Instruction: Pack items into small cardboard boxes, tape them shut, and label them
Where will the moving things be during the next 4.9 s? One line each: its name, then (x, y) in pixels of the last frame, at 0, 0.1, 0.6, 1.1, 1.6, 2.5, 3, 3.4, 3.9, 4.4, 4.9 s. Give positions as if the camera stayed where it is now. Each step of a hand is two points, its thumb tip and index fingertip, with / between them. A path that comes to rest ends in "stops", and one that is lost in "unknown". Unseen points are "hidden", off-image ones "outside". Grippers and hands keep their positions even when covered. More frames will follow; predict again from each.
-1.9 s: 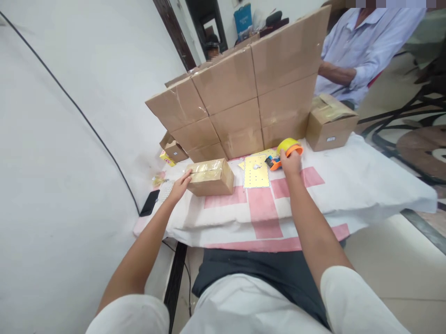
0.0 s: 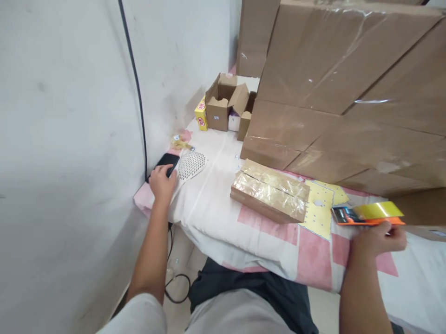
small white label sticker: hidden hidden hidden (202, 184) (309, 258) (301, 206) (301, 206) (297, 205) (300, 205) (294, 208) (295, 208)
left hand: (177, 171)/(177, 168) (173, 171)/(173, 167) (174, 172)/(174, 168) (205, 185)/(198, 183) (308, 255)/(301, 257) (259, 182)/(254, 171) stops

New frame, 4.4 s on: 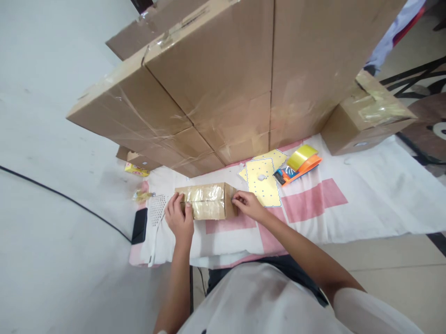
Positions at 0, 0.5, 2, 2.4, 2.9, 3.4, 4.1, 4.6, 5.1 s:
right hand: (233, 201)/(234, 203) (233, 200)/(237, 200) (233, 201)/(229, 200) (230, 200)/(228, 202) (234, 201)/(231, 203) (236, 201)/(232, 201) (230, 203)/(225, 198) (233, 205)/(227, 196) (234, 211)/(229, 193)

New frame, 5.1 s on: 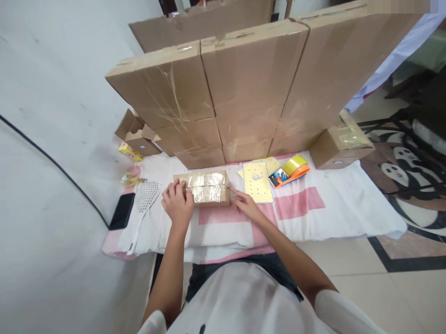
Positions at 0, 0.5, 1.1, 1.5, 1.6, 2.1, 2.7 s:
small taped cardboard box: (202, 188) (200, 188) (200, 189) (200, 192) (200, 194) (242, 233) (379, 218)
left hand: (188, 189)/(184, 182) (187, 190)/(184, 182) (186, 190)/(184, 183) (186, 192)/(184, 184) (186, 193)/(184, 184) (198, 215)/(190, 199) (224, 224)/(221, 210)
right hand: (232, 202)/(228, 187) (230, 204)/(226, 186) (229, 205)/(223, 189) (226, 202)/(238, 176) (220, 210)/(233, 176) (260, 257)/(299, 225) (358, 231)/outside

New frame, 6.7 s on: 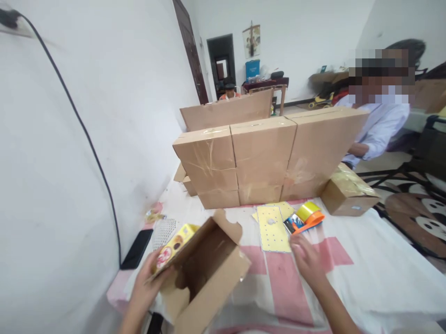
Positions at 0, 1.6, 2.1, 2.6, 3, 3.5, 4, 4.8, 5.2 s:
small cardboard box with notched flaps: (204, 274) (223, 254) (220, 262) (221, 258) (220, 258) (219, 255) (219, 258) (215, 254) (212, 249)
yellow snack box: (174, 248) (147, 249) (202, 250) (217, 235) (220, 241) (216, 246) (216, 246) (216, 246) hidden
left hand: (169, 265)/(166, 248) (138, 275)/(114, 269) (184, 253)/(176, 235) (199, 240)/(194, 227) (206, 249)/(209, 234) (206, 258)/(203, 239) (192, 252)/(194, 235) (193, 285)/(194, 257) (192, 260)/(185, 243)
right hand: (291, 246)/(290, 246) (238, 262)/(239, 237) (238, 269)/(243, 235) (236, 269)/(243, 233) (238, 269)/(244, 235) (252, 270)/(247, 234) unknown

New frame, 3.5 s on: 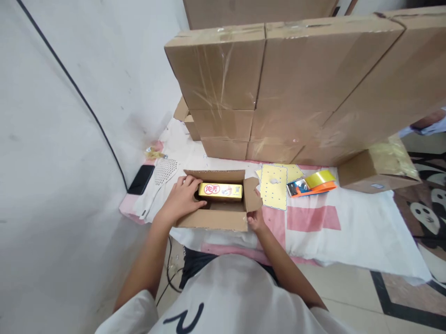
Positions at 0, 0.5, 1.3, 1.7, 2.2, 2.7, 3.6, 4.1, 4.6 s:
orange tape dispenser with yellow roll: (311, 185) (311, 185) (311, 185) (311, 185) (311, 185) (311, 183) (310, 181) (304, 184) (280, 199)
small cardboard box with notched flaps: (218, 201) (217, 205) (214, 201) (213, 196) (217, 197) (219, 179) (220, 180) stops
left hand: (205, 201)/(204, 185) (192, 195)/(195, 181) (190, 221)/(193, 199) (191, 201)/(185, 185) (213, 211)/(210, 192) (218, 193)/(214, 175) (225, 193)/(227, 178) (227, 194)/(227, 179) (267, 213)/(266, 202)

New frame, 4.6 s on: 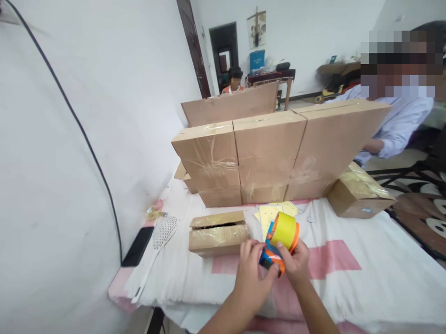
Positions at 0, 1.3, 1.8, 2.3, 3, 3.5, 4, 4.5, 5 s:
orange tape dispenser with yellow roll: (280, 242) (288, 253) hidden hidden (324, 246) (318, 248) stops
strip of clear tape: hidden (279, 295) (267, 282) (255, 285) (236, 278) (231, 273) (198, 275) (205, 233) (189, 233)
left hand: (271, 262)/(267, 249) (290, 284)/(290, 290) (273, 271)/(276, 281) (261, 274)/(263, 276) (238, 272)/(224, 242) (233, 281)/(224, 246) (199, 286)/(196, 252) (197, 253)/(192, 240) (192, 240)/(187, 232)
right hand: (279, 241)/(276, 240) (301, 223)/(288, 231) unknown

